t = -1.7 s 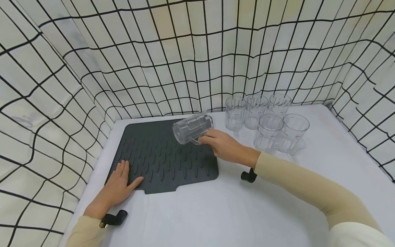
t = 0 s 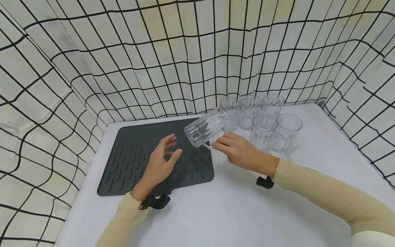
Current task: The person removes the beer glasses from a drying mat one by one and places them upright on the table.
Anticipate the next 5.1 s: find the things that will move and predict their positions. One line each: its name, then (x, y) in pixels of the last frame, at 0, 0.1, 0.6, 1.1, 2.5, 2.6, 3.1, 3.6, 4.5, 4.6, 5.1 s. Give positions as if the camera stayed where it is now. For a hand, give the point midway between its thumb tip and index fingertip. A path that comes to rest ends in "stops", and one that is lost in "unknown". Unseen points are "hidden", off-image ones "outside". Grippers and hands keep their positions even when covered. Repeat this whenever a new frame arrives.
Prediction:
clear beer glass with handle: (206, 128) (206, 128) (206, 129) (204, 131) (203, 126) (203, 126) (206, 128) (208, 128) (206, 128) (208, 126) (217, 123)
left hand: (170, 143) (172, 142) (181, 138) (182, 138) (181, 137) (181, 138) (185, 139) (188, 140) (180, 142) (176, 142) (151, 152)
right hand: (212, 145) (212, 145) (211, 147) (209, 149) (222, 135) (221, 136) (217, 141) (218, 139) (216, 138) (216, 137) (221, 137)

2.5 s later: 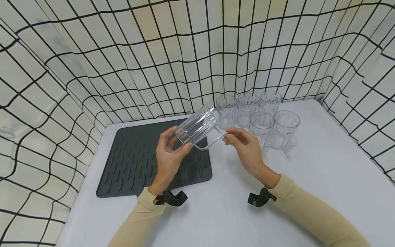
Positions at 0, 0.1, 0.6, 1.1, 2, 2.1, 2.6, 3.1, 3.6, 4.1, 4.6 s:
clear beer glass with handle: (199, 126) (199, 126) (202, 127) (204, 128) (201, 127) (202, 126) (212, 122) (220, 123) (225, 130) (230, 133) (233, 134)
left hand: (176, 137) (177, 138) (181, 139) (184, 140) (177, 142) (172, 143) (148, 153) (130, 166) (123, 170) (121, 172) unknown
right hand: (218, 134) (217, 135) (213, 140) (213, 138) (211, 137) (211, 136) (217, 136) (220, 141) (225, 147) (229, 150) (230, 151)

